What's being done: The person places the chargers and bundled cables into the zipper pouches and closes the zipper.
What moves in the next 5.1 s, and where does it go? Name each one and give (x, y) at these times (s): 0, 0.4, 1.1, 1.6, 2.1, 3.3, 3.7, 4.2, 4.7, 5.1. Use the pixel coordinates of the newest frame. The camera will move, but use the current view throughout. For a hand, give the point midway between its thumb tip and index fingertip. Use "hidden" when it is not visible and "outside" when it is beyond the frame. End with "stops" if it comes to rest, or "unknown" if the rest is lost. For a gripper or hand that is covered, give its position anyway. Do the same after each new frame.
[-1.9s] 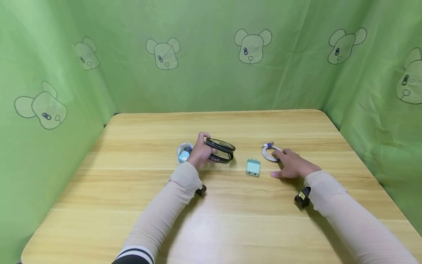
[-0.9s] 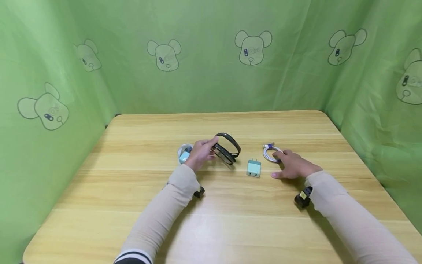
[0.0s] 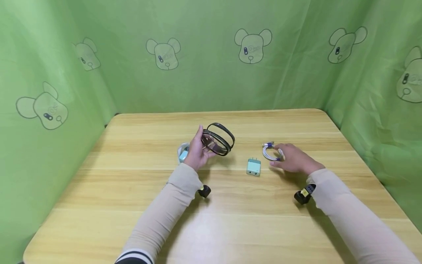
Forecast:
mint green wall charger: (254, 166) (254, 166) (254, 166) (253, 167) (254, 167) (251, 160) (252, 153) (252, 146) (250, 142) (247, 137)
right hand: (281, 154) (277, 150) (265, 156) (260, 161) (258, 166) (256, 159) (257, 152) (256, 146) (255, 141) (253, 135)

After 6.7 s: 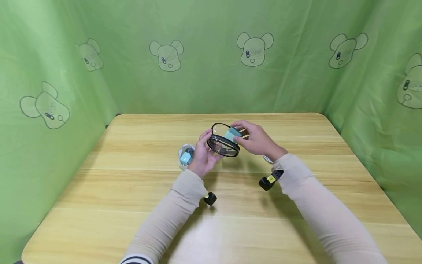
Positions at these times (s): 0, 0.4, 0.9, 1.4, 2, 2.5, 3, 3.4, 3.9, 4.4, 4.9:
mint green wall charger: (232, 136) (228, 136) (225, 142) (223, 144) (222, 145) (223, 146) stops
right hand: (242, 132) (239, 134) (238, 137) (236, 139) (237, 139) (238, 137) (242, 134) (249, 132) (261, 134) (269, 138) (275, 143)

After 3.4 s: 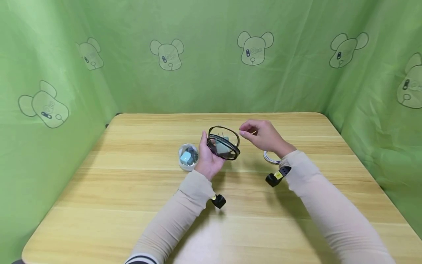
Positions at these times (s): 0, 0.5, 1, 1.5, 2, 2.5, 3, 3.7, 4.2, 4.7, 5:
coiled white cable with purple tie: (272, 156) (272, 156) (272, 156) (272, 156) (273, 154) (272, 158) (269, 157) (264, 151) (257, 147) (253, 139) (250, 133)
right hand: (250, 132) (261, 133) (269, 137) (275, 142) (278, 146) (280, 150) (278, 149) (275, 144) (268, 139) (263, 132) (260, 126)

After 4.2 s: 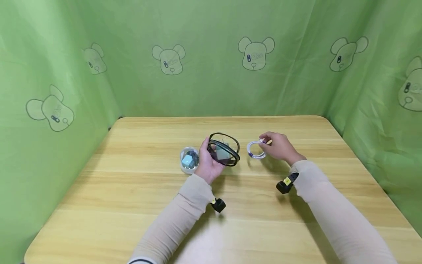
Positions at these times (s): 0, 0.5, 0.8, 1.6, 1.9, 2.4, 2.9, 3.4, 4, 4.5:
coiled white cable with purple tie: (257, 150) (252, 143) (249, 138) (239, 134) (237, 134) (233, 136) (231, 140) (230, 143) (229, 146) (228, 148)
right hand: (269, 141) (264, 135) (261, 129) (250, 124) (248, 124) (244, 126) (240, 130) (239, 132) (237, 136) (237, 138)

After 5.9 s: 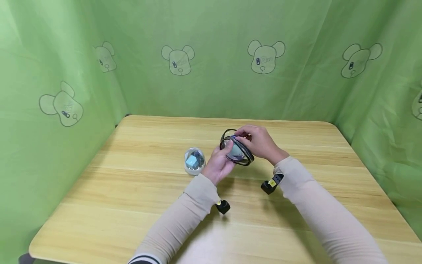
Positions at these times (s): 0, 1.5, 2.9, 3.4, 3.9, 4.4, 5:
black-rimmed clear zipper pouch: (237, 148) (232, 146) (228, 138) (228, 138) (225, 138) stops
mint green wall charger: (236, 150) (233, 147) (229, 138) stops
coiled white cable with purple tie: (237, 149) (232, 147) (228, 138) (228, 138) stops
left hand: (244, 137) (239, 137) (232, 132) (231, 132) (228, 132) stops
right hand: (246, 136) (249, 130) (245, 151) (245, 152) (248, 153) (249, 151) (251, 149)

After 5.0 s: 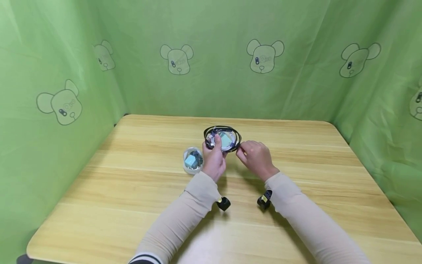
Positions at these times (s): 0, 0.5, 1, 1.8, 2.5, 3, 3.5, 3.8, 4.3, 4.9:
left hand: (226, 134) (226, 134) (225, 133) (228, 135) (225, 133) (230, 135) (229, 137) (230, 137) (232, 137) (234, 139)

